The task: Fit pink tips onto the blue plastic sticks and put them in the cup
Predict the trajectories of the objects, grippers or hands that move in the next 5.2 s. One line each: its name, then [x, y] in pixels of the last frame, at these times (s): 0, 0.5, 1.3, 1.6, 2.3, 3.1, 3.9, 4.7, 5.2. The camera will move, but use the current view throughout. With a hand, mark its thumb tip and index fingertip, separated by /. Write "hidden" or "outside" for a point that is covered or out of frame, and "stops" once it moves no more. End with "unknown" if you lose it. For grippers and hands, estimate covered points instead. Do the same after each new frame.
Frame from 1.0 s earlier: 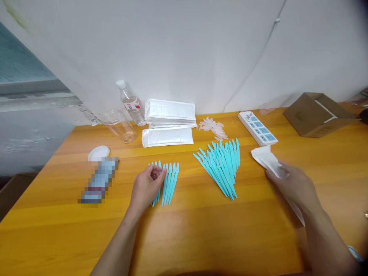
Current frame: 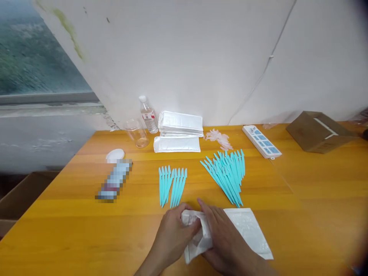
white padded envelope: [231, 232] [229, 215] [230, 221] [221, 210] [222, 202] [221, 200] [221, 205] [221, 205] [231, 211]
blue plastic stick: [170, 186] [170, 186] [170, 186] [170, 186] [170, 186] [170, 186] [170, 186] [170, 186] [163, 183]
blue plastic stick: [166, 186] [166, 186] [166, 186] [166, 186] [166, 186] [158, 181] hidden hidden hidden
blue plastic stick: [168, 183] [168, 183] [168, 183] [168, 183] [168, 183] [168, 183] [157, 186] [200, 207] hidden
left hand: [195, 223]/[194, 221] [162, 181]/[157, 187] [164, 178]/[159, 181] [160, 180]/[157, 184] [190, 200]/[188, 183] [168, 189]/[167, 188] [163, 181]/[160, 187] [195, 209]/[197, 198] [163, 183]/[161, 186]
right hand: [206, 243]/[195, 204] [206, 217]/[201, 187] [210, 225]/[240, 184] [211, 220]/[212, 182] [208, 213]/[220, 175] [208, 213]/[212, 176] [210, 220]/[214, 180] [207, 216]/[212, 181] [213, 221]/[240, 175]

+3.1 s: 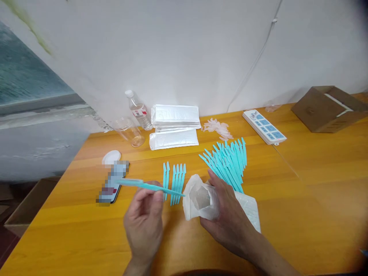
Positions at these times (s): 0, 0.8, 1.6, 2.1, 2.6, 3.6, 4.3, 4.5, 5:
white padded envelope: [217, 204] [217, 208] [221, 208] [229, 222] [204, 201] [211, 199] [228, 205] [226, 195] [217, 197]
blue plastic stick: [167, 180] [167, 180] [167, 180] [161, 181] [100, 271] hidden hidden hidden hidden
blue plastic stick: [164, 180] [156, 185] [198, 207] hidden hidden hidden hidden hidden hidden
blue plastic stick: [173, 184] [173, 184] [173, 184] [173, 184] [173, 184] [131, 211] hidden hidden hidden
left hand: [161, 193]/[160, 192] [161, 180]/[159, 186] [192, 211]/[194, 199] [162, 182]/[160, 184] [176, 230]/[176, 223] [167, 202]/[164, 200] [175, 179]/[172, 183] [174, 178]/[173, 183] [187, 199]/[185, 178]
right hand: [208, 211]/[209, 173] [211, 218]/[211, 178] [207, 213]/[209, 179] [211, 224]/[238, 174] [196, 216]/[210, 174] [201, 212]/[221, 169] [209, 212]/[234, 167] [210, 209]/[228, 169] [204, 206]/[229, 163]

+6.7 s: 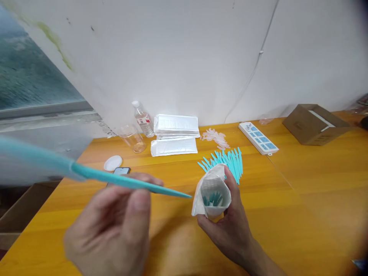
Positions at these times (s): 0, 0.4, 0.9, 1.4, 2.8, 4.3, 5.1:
white padded envelope: [212, 193] [212, 191] [204, 190] [171, 140] stops
blue plastic stick: [95, 174] [226, 191] hidden hidden hidden hidden hidden
blue plastic stick: hidden hidden hidden hidden [203, 180] [213, 204] [197, 185]
pale pink tip: hidden hidden hidden hidden hidden [194, 157] [170, 178]
left hand: [150, 183]/[149, 178] [193, 215]/[179, 174] [209, 206]/[194, 164] [157, 138]/[142, 128] [188, 194]/[191, 194] [193, 159]/[191, 163] [170, 179]/[172, 178]
right hand: [203, 207]/[225, 169] [202, 205]/[226, 166] [189, 218]/[224, 175] [198, 147]/[195, 143] [210, 186]/[209, 190] [220, 203]/[213, 205] [203, 184]/[198, 186]

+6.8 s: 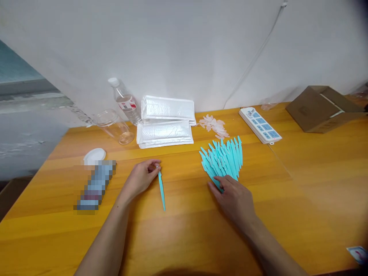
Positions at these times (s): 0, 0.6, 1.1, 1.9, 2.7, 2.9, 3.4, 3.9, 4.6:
blue plastic stick: [162, 189] [163, 202] [163, 202] [163, 202] [163, 202] [163, 202] [161, 190] [160, 194] [160, 194]
blue plastic stick: hidden [218, 179] [228, 176] [172, 179] [185, 180] [184, 183] [163, 189] stops
pale pink tip: hidden hidden hidden [176, 182] [169, 177] [172, 180] [167, 168] hidden hidden
left hand: [161, 167]/[160, 163] [208, 129]/[208, 132] [208, 133]/[207, 131] [185, 184]/[183, 173] [166, 176]/[167, 178] [172, 179]/[174, 180] [159, 176]/[158, 179] [192, 145]/[194, 143] [209, 131]/[207, 131]
right hand: [213, 182]/[214, 180] [219, 183]/[217, 189] [227, 183]/[228, 190] [178, 176]/[177, 185] [192, 179]/[190, 184] [188, 183]/[187, 190] [169, 177]/[174, 187] [210, 179]/[211, 181] [218, 184]/[215, 190]

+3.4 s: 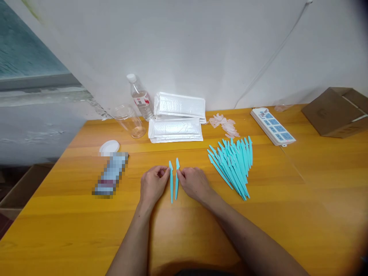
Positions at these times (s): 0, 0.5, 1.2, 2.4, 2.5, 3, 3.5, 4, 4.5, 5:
blue plastic stick: [171, 182] [175, 184] [175, 184] [175, 184] [175, 184] [175, 184] [172, 181] [169, 168] [171, 184] [171, 184]
blue plastic stick: [177, 179] [178, 181] [178, 181] [178, 181] [178, 181] [178, 181] [178, 181] [176, 166] [174, 181] [174, 181]
blue plastic stick: hidden hidden [225, 177] [200, 175] [200, 176] [200, 178] [195, 177] [181, 170] [178, 180] [178, 180]
pale pink tip: hidden hidden hidden [180, 174] [179, 172] [181, 174] [186, 163] hidden hidden hidden
left hand: [170, 169]/[168, 172] [202, 142]/[205, 141] [219, 129]/[217, 129] [182, 178]/[185, 173] [179, 176]/[181, 174] [177, 171]/[176, 173] [174, 174]/[172, 169] [184, 185]/[189, 171] [212, 141]/[214, 141] [212, 139]/[212, 140]
right hand: [179, 171]/[183, 181] [219, 175]/[220, 178] [228, 181]/[224, 187] [201, 174]/[202, 180] [201, 176]/[203, 183] [203, 178]/[203, 184] [192, 171]/[195, 182] [217, 174]/[220, 177] [233, 176]/[230, 178] [236, 173]/[233, 177]

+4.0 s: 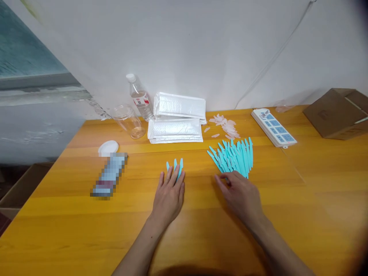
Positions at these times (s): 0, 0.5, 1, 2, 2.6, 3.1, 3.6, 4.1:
blue plastic stick: [168, 169] [170, 186] [170, 186] [170, 186] [170, 186] [167, 184] [171, 185] [171, 191]
blue plastic stick: [175, 167] [173, 183] [173, 183] [173, 183] [173, 183] [173, 183] [174, 183] [176, 187]
blue plastic stick: [181, 172] [177, 182] stops
blue plastic stick: hidden [223, 169] [229, 172] [198, 175] [200, 177] [190, 176] [183, 179] [183, 179]
pale pink tip: [215, 136] [215, 136] [213, 142] [180, 174] [180, 176] [183, 163] hidden hidden
left hand: [183, 186]/[188, 172] [212, 142]/[214, 142] [212, 140]/[213, 141] [176, 177]/[180, 173] [176, 177]/[179, 179] [165, 167]/[163, 163] [179, 168]/[179, 171] [218, 128]/[214, 123]
right hand: [217, 176]/[219, 179] [233, 178]/[230, 180] [236, 175]/[233, 179] [208, 176]/[207, 181] [209, 178]/[207, 182] [191, 175]/[192, 185] [207, 176]/[210, 178] [227, 173]/[225, 173]

